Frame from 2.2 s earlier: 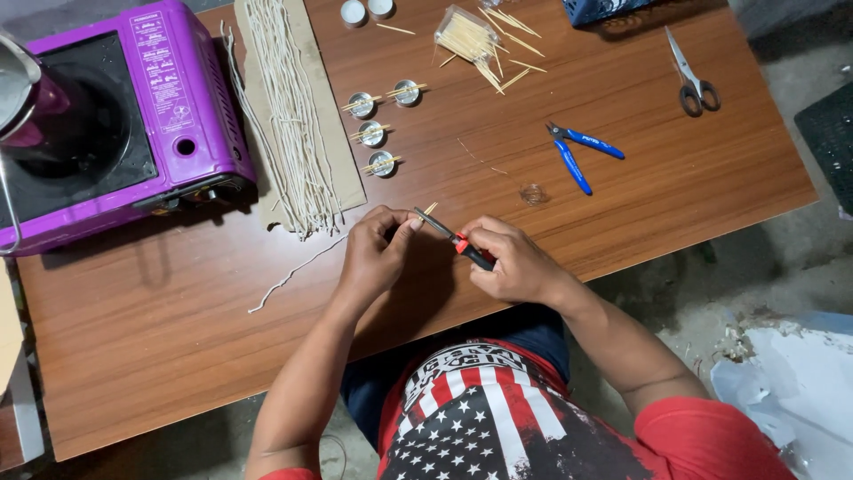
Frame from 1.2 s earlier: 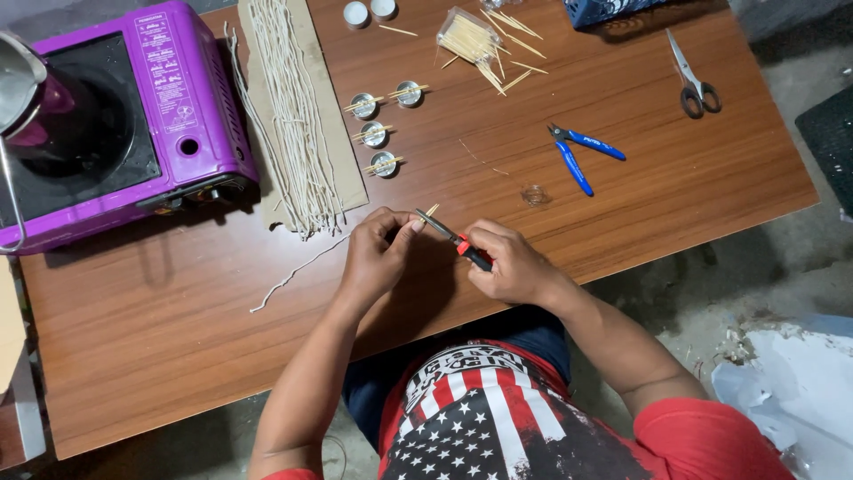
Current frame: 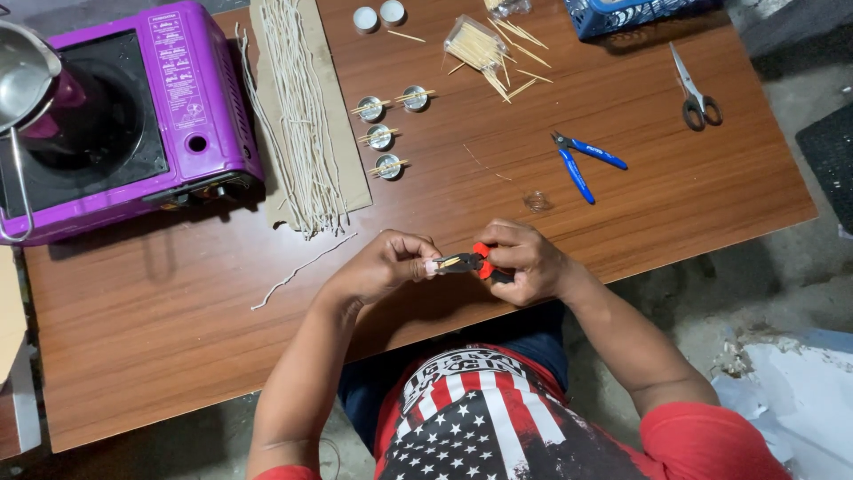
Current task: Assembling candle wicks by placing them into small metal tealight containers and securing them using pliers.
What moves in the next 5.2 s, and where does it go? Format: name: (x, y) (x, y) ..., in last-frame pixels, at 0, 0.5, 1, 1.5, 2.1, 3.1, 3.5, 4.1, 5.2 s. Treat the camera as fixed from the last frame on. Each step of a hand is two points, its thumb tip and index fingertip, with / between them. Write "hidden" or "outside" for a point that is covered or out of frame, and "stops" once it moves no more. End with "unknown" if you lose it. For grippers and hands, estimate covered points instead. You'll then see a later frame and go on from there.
red and black needle-nose pliers: (480, 261) (479, 264) (476, 260) (472, 255) (467, 252) (483, 268) (485, 271) (482, 273) (625, 112)
bound pair of toothpicks: (441, 264) (441, 267) (438, 250) (435, 235) (433, 227) (442, 274) (445, 280) (445, 279) (404, 221)
left hand: (441, 271)/(437, 276) (442, 273)/(437, 277) (434, 256)/(436, 257) (428, 241)/(429, 238) (425, 233)/(427, 231) (440, 279)/(437, 283) (441, 284)/(440, 287) (440, 283)/(439, 285) (398, 224)/(399, 221)
right hand: (486, 271)/(495, 270) (485, 275)/(494, 272) (482, 280)/(492, 272) (474, 280)/(483, 271) (473, 273)/(482, 270) (488, 281)/(498, 276) (494, 280)/(501, 277) (488, 283)/(498, 279) (611, 132)/(634, 121)

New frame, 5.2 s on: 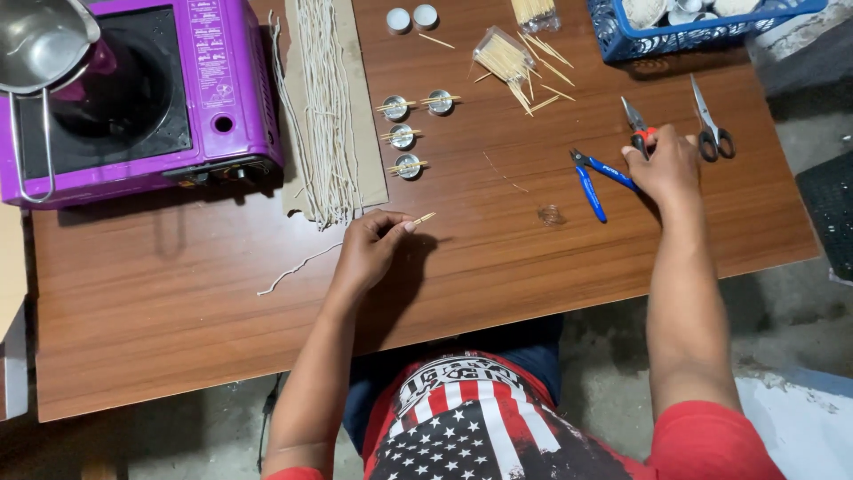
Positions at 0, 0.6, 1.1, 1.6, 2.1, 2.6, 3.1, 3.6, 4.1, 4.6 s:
bound pair of toothpicks: (418, 221) (416, 218) (441, 238) (438, 232) (426, 235) (442, 223) (444, 223) (446, 221) (429, 226) (423, 229)
left hand: (413, 224)/(413, 221) (409, 224)/(411, 220) (434, 243)/(434, 235) (427, 234)/(424, 233) (423, 236)/(419, 239) (386, 238)/(385, 230) (388, 235)/(381, 239) (386, 225)/(381, 226) (398, 224)/(393, 211) (403, 229)/(395, 215)
right hand: (626, 154)/(650, 145) (633, 144)/(651, 153) (456, 237)/(454, 233) (451, 231)/(449, 229) (437, 237)/(432, 233) (453, 225)/(452, 222) (454, 229)/(451, 223) (457, 229)/(451, 223) (438, 231)/(436, 230) (436, 233)/(435, 232)

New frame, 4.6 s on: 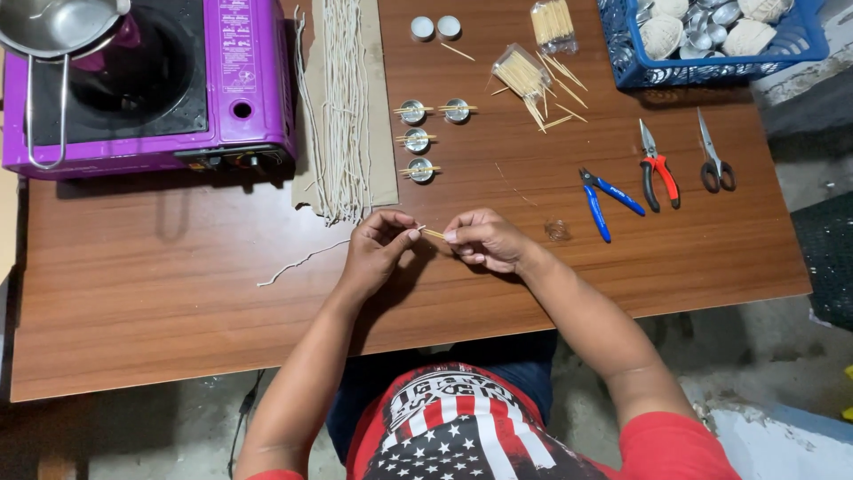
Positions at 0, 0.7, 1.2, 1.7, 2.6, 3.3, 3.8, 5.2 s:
bound pair of toothpicks: (436, 235) (436, 240) (435, 248) (435, 257) (433, 255) (433, 241) stops
short white wick piece: (418, 229) (421, 236) (422, 246) (425, 249) (429, 255) (432, 242) stops
left hand: (416, 233)/(409, 218) (421, 240)/(414, 227) (427, 254)/(414, 233) (428, 263)/(408, 243) (425, 260)/(406, 239) (424, 250)/(430, 240) (419, 246)/(422, 240) (428, 246)/(426, 243)
right hand: (449, 239)/(447, 239) (450, 242)/(448, 241) (447, 251)/(448, 250) (445, 258)/(444, 257) (444, 256)/(441, 257) (442, 241)/(440, 240) stops

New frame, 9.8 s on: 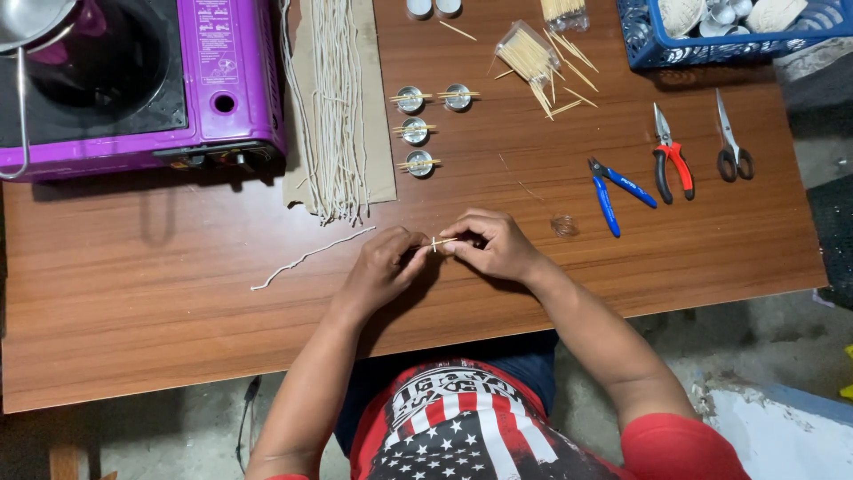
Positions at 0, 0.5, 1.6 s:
right hand: (445, 245)/(444, 237) (444, 244)/(435, 239) (460, 235)/(456, 229)

